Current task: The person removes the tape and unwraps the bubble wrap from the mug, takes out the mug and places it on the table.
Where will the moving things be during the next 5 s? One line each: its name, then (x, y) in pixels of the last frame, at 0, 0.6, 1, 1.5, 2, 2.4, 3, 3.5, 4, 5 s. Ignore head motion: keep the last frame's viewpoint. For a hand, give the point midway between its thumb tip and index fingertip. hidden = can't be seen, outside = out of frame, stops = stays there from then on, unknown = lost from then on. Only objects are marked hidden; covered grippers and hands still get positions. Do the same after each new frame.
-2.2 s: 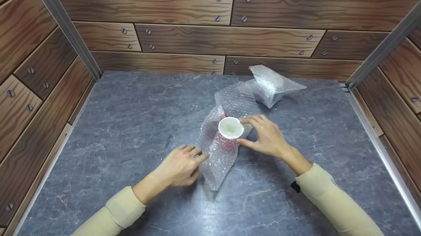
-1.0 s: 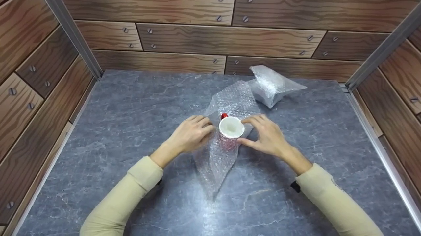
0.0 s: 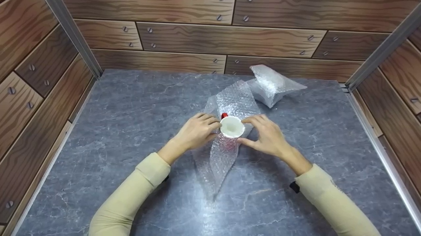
right hand: (245, 134) (244, 135) (242, 131) (239, 130) (239, 131) (240, 131) (243, 131) (247, 133) (251, 135) (259, 138)

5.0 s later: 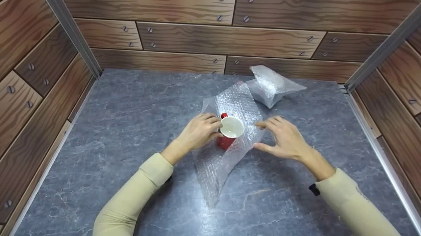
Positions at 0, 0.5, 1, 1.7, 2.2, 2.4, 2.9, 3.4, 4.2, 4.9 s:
bubble wrap sheet: (228, 142) (230, 144) (231, 145) (233, 146) stops
left hand: (228, 135) (227, 135) (228, 135) (228, 135) (227, 135) (227, 135) (227, 135) (227, 135) (228, 134) (217, 147)
right hand: (259, 138) (265, 140) (274, 142) (276, 155) (278, 162) (278, 164) (276, 170) (274, 170) stops

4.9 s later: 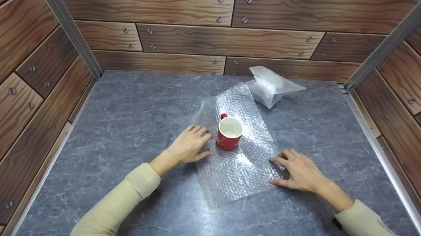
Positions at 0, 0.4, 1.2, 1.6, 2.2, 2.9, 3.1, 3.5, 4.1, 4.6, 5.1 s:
left hand: (218, 148) (212, 154) (211, 161) stops
right hand: (273, 171) (273, 172) (275, 170) (274, 166) (263, 152) (246, 136) (240, 135) (234, 132) (234, 131) (237, 134) (237, 135)

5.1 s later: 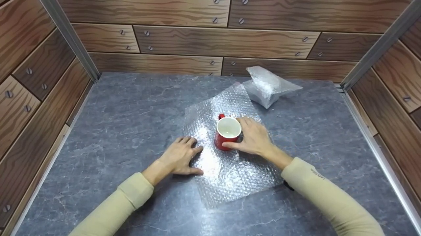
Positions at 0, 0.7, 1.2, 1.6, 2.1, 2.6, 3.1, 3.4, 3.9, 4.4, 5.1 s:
red mug with white interior: (228, 133) (228, 134) (228, 133) (228, 134) (236, 132) (248, 133) (261, 130) (270, 128) (283, 122) (299, 116) (314, 116)
right hand: (235, 136) (233, 136) (233, 136) (234, 137) (241, 136) (253, 138) (266, 136) (275, 133) (287, 127) (302, 122) (317, 121)

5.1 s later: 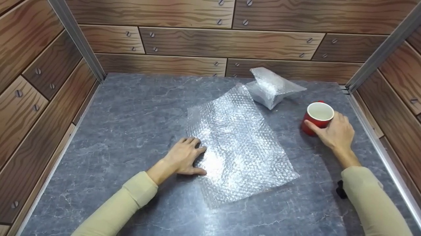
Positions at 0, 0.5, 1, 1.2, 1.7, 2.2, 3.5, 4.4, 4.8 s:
red mug with white interior: (318, 118) (325, 118) (328, 121) stops
right hand: (321, 122) (330, 122) (332, 124) (333, 125) (334, 128) (336, 121) (288, 127) (262, 155) (263, 159)

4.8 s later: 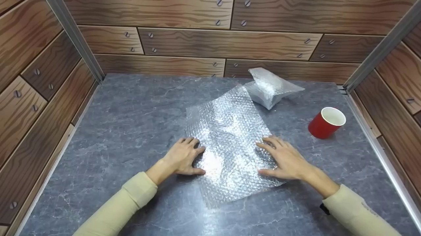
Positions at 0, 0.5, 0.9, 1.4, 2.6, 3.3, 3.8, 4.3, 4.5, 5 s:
bubble wrap sheet: (233, 146) (230, 146) (223, 143) (220, 134) (207, 125) (202, 123) (200, 123) (196, 122) (194, 121) (188, 120)
left hand: (212, 161) (209, 160) (203, 158) (207, 159) (223, 163) (221, 161) (219, 161) (215, 161) (213, 161) (208, 159)
right hand: (262, 159) (261, 167) (256, 165) (249, 161) (232, 154) (224, 153) (223, 153) (222, 153) (221, 153) (216, 152)

